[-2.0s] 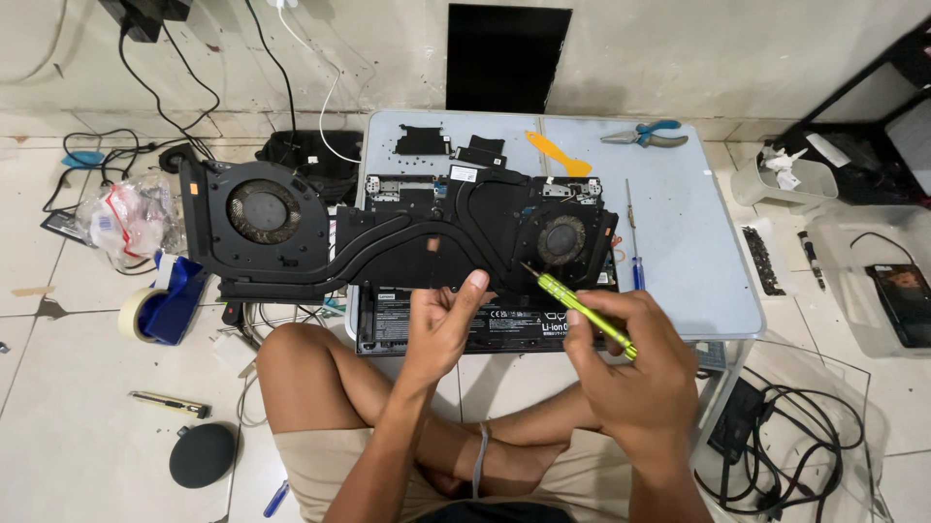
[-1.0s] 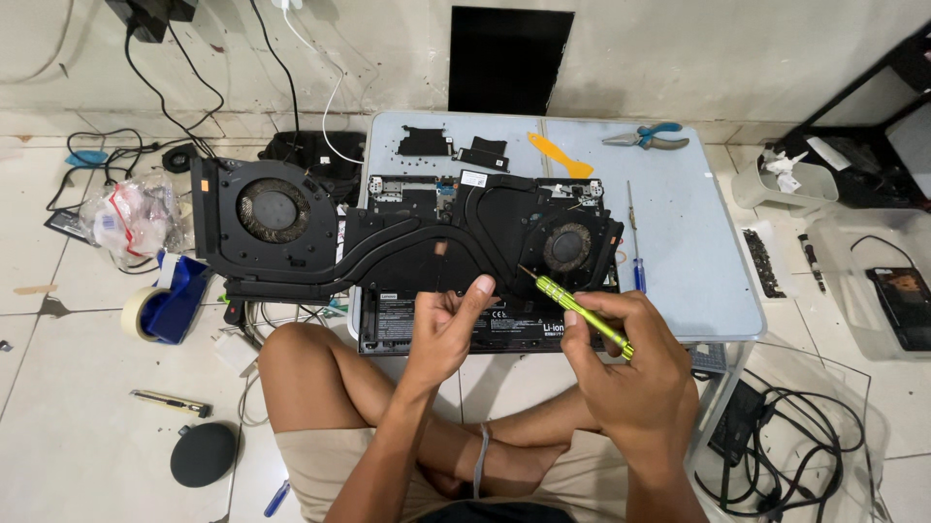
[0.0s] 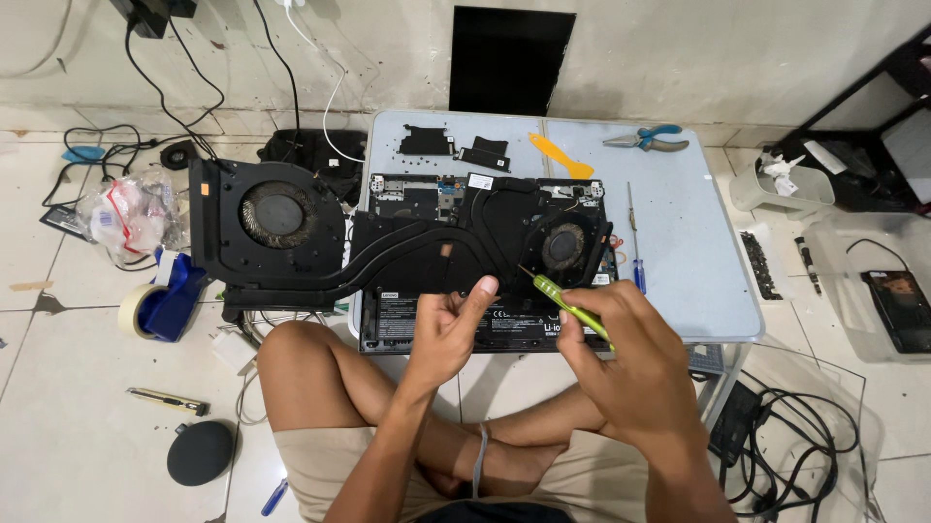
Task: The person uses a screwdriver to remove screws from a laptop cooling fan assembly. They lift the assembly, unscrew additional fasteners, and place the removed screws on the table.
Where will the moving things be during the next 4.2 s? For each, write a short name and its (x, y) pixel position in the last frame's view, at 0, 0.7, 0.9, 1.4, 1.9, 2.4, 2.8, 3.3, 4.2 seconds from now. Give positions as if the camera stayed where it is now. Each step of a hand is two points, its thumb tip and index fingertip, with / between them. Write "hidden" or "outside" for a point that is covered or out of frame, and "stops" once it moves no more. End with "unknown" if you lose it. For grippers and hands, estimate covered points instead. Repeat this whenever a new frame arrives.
green precision screwdriver: (570, 305) (562, 299) (548, 293) (550, 295) (554, 291) (553, 288) (555, 286) (557, 284) (564, 277)
left hand: (491, 291)/(475, 244) (487, 292)/(492, 265) (487, 294)/(470, 250) (487, 295)/(467, 250) (489, 299)/(468, 252) (486, 295)/(467, 249) (485, 299)/(457, 253) (486, 300)/(454, 253) (494, 300)/(467, 260)
right hand: (570, 324)/(567, 308) (550, 318)/(561, 304) (549, 317)/(539, 304) (547, 310)/(542, 305) (551, 300)/(559, 284) (555, 306)/(551, 293) (535, 303)/(559, 278) (554, 300)/(551, 267) (556, 282)/(554, 265)

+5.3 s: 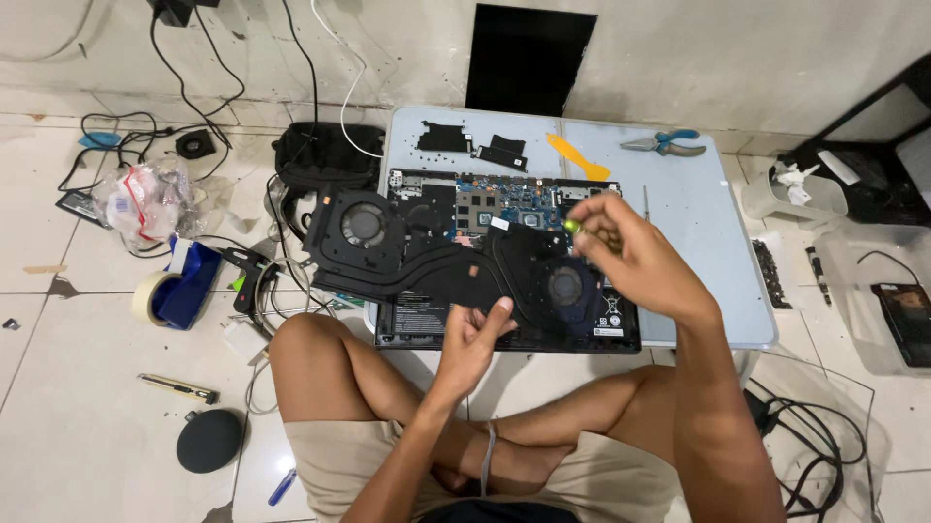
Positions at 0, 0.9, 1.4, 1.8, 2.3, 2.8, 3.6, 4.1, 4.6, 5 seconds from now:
black dual-fan laptop cooling assembly: (455, 266) (465, 275) (468, 279) (457, 281) (457, 277) (454, 251) (452, 248) (449, 249) (431, 265) (433, 263)
green precision screwdriver: (573, 228) (509, 162) (501, 154) (496, 149) (489, 142) (643, 278) (663, 282) (660, 277) (667, 270) (724, 270)
left hand: (499, 318)/(487, 288) (509, 326)/(502, 298) (513, 321)/(492, 286) (503, 321)/(472, 353) (496, 317)/(473, 289) (488, 301)/(476, 274) (481, 283)/(479, 257) (477, 292)/(483, 283) (487, 316)/(483, 297) (502, 303)/(476, 328)
right hand: (579, 248)/(572, 226) (500, 178)/(499, 181) (408, 134)/(428, 143) (400, 139)/(408, 151) (431, 77)/(432, 111) (657, 215)/(626, 214) (644, 280)/(626, 278) (639, 270)/(627, 272) (657, 275)/(637, 264) (723, 288)/(701, 251)

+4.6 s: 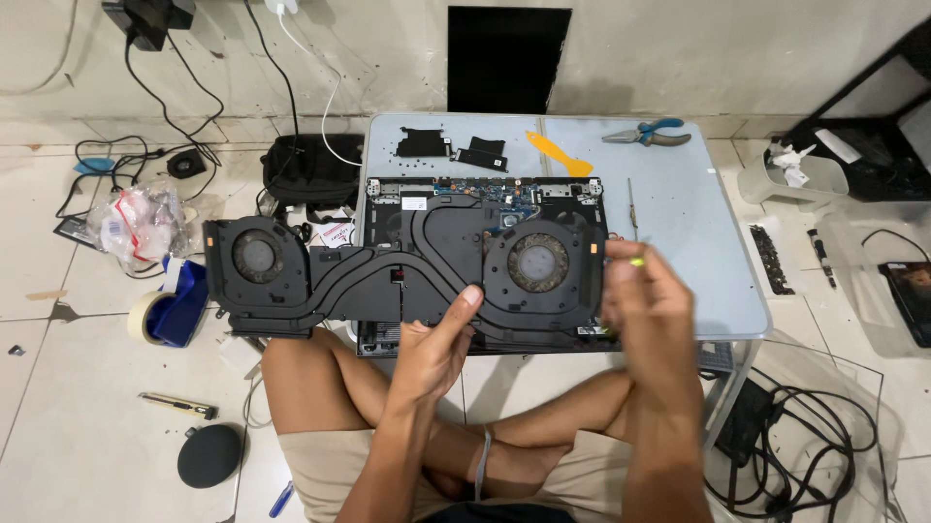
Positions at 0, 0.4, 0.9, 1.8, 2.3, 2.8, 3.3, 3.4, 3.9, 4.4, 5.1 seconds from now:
black dual-fan laptop cooling assembly: (410, 270) (403, 270) (385, 281) (372, 297) (365, 302) (366, 307) (367, 318) (367, 316) (363, 314) (359, 309) (386, 314)
green precision screwdriver: (636, 264) (685, 263) (612, 278) (555, 279) (556, 279) (554, 275) (553, 276) (553, 276) (546, 273) (545, 266) (548, 263)
left hand: (470, 319)/(465, 300) (476, 306)/(448, 333) (482, 299)/(428, 343) (480, 319)/(487, 321) (489, 305)/(493, 303) (487, 310)/(496, 308) (489, 308)/(492, 300) (490, 304)/(491, 313) (482, 301)/(484, 287) (479, 296)/(486, 292) (494, 308)/(490, 345)
right hand: (625, 271)/(607, 260) (684, 282)/(663, 244) (602, 292)/(616, 270) (547, 285)/(549, 270) (547, 287)/(547, 272) (548, 288)/(545, 269) (542, 289)/(553, 282) (541, 291)/(551, 280) (533, 285)/(567, 303) (529, 268)/(578, 302) (533, 273)/(570, 278)

